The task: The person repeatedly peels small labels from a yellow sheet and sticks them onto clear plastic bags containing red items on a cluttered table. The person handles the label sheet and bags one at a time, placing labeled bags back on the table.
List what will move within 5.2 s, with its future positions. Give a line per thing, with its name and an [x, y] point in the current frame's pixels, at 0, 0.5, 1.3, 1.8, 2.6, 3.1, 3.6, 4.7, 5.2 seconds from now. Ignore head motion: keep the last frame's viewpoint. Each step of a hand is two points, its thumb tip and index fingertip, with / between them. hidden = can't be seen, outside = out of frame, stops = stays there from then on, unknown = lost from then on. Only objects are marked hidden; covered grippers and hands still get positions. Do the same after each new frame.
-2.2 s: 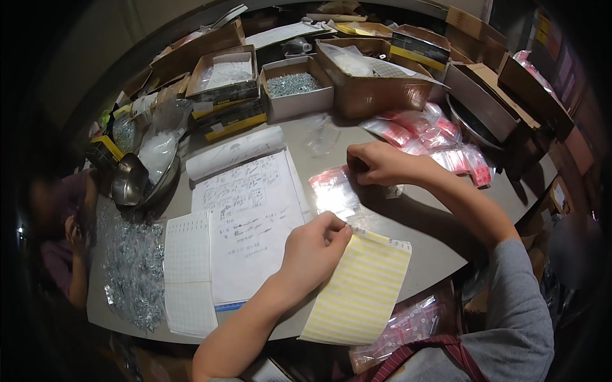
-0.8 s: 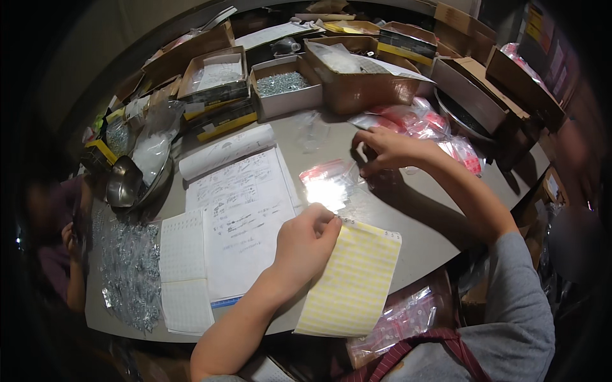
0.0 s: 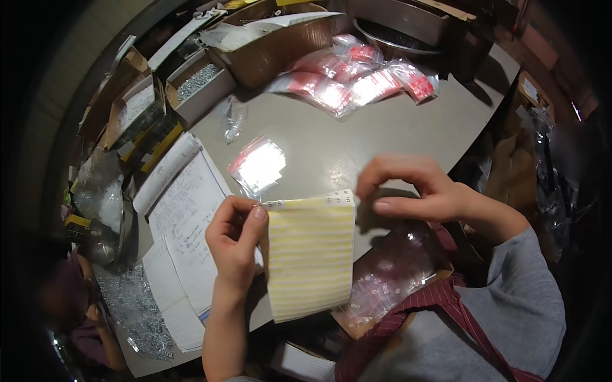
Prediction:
yellow label sheet: [310, 256] [307, 259] [299, 245] [300, 251] [301, 252] [303, 249] [296, 249] [309, 260] [313, 256]
small clear zip bag: hidden hidden hidden [251, 166] [313, 172] [313, 172] [355, 227] hidden hidden
small clear zip bag: hidden hidden hidden hidden [282, 151] [303, 147] [313, 153] [313, 153] [336, 160]
left hand: [261, 209]/[260, 214] [281, 213]/[282, 209] [264, 200]/[268, 199] [277, 199]/[278, 200] [282, 204]/[279, 204] [280, 204]/[274, 196] [268, 206]/[264, 195] [270, 206]/[277, 204] [289, 220]/[294, 194]
right hand: [379, 210]/[368, 199] [314, 201]/[309, 187] [313, 185]/[295, 184] [276, 146]/[275, 137] [313, 149]/[310, 138] [331, 142]/[334, 118] [395, 203]/[361, 201] [336, 171]/[323, 160] [345, 155]/[324, 142]

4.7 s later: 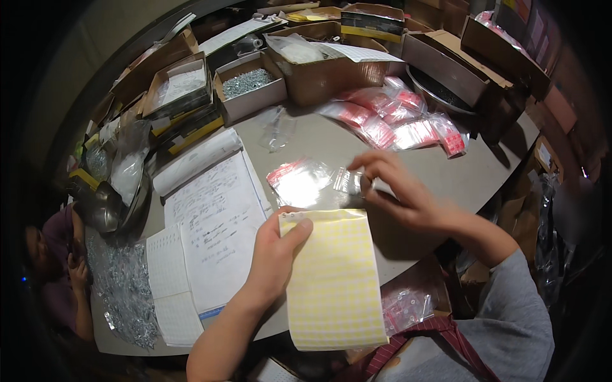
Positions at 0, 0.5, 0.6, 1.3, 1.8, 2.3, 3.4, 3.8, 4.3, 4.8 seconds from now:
yellow label sheet: [333, 280] [340, 277] [338, 276] [346, 278] [346, 281] [337, 283] [336, 288] [337, 292] [345, 296] [339, 287]
small clear zip bag: [348, 180] [371, 193] [379, 205] hidden hidden hidden hidden hidden hidden hidden
small clear zip bag: hidden hidden hidden hidden [307, 181] [312, 180] [365, 190] hidden hidden hidden
left hand: [308, 221]/[313, 221] [326, 238]/[332, 215] [320, 238]/[326, 213] [325, 236]/[330, 224] [319, 226]/[331, 238] [326, 221]/[344, 229] [323, 230]/[340, 232] [323, 233]/[326, 239] [325, 240]/[328, 240] [321, 224]/[327, 234]
right hand: [374, 203]/[367, 191] [380, 190]/[364, 174] [394, 210]/[377, 194] [348, 232]/[336, 212] [344, 229]/[331, 215] [323, 170]/[326, 160] [363, 183]/[344, 165] [423, 257]/[402, 256] [343, 245]/[340, 226] [330, 196]/[319, 183]

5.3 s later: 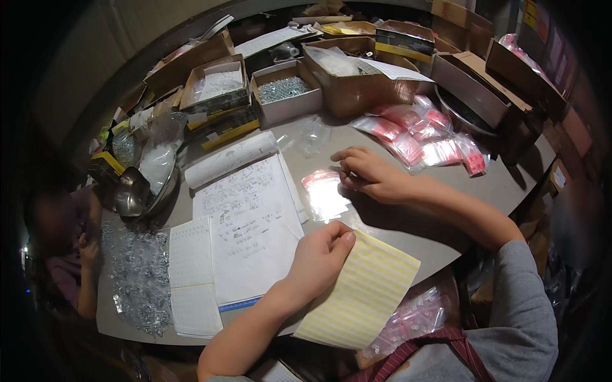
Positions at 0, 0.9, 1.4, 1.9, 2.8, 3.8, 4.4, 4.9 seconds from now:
yellow label sheet: [361, 291] [362, 282] [368, 274] [362, 280] [361, 285] [364, 283] [363, 289] [363, 291]
small clear zip bag: hidden [362, 187] [362, 187] [362, 187] [362, 187] [370, 200] [381, 219] [383, 225]
left hand: [350, 237]/[352, 243] [341, 228]/[341, 219] [353, 235]/[356, 221] [347, 234]/[351, 225] [353, 238]/[357, 232] [352, 234]/[348, 239] [353, 238]/[354, 237] [355, 241]/[352, 242]
right hand: [348, 185]/[348, 176] [432, 270]/[425, 261] [379, 231]/[370, 211] [365, 228]/[361, 213] [374, 217]/[368, 208] [395, 209]/[392, 207] [374, 236]/[359, 223] [370, 229]/[363, 222]

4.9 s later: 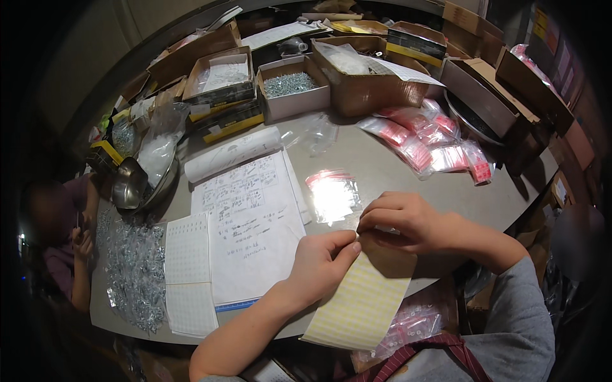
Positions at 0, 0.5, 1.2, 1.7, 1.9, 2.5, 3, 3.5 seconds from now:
small clear zip bag: hidden [339, 197] [375, 205] [394, 236] [392, 234] [395, 220] [425, 254] hidden
small clear zip bag: hidden hidden hidden [357, 201] [357, 201] [357, 201] [354, 200] [384, 216]
right hand: [374, 233]/[367, 226] [378, 234]/[366, 225] [397, 218]/[384, 209] [382, 249]/[370, 232] [381, 248]/[366, 228] [373, 232]/[363, 223] [375, 211]/[367, 206] [373, 239]/[366, 225]

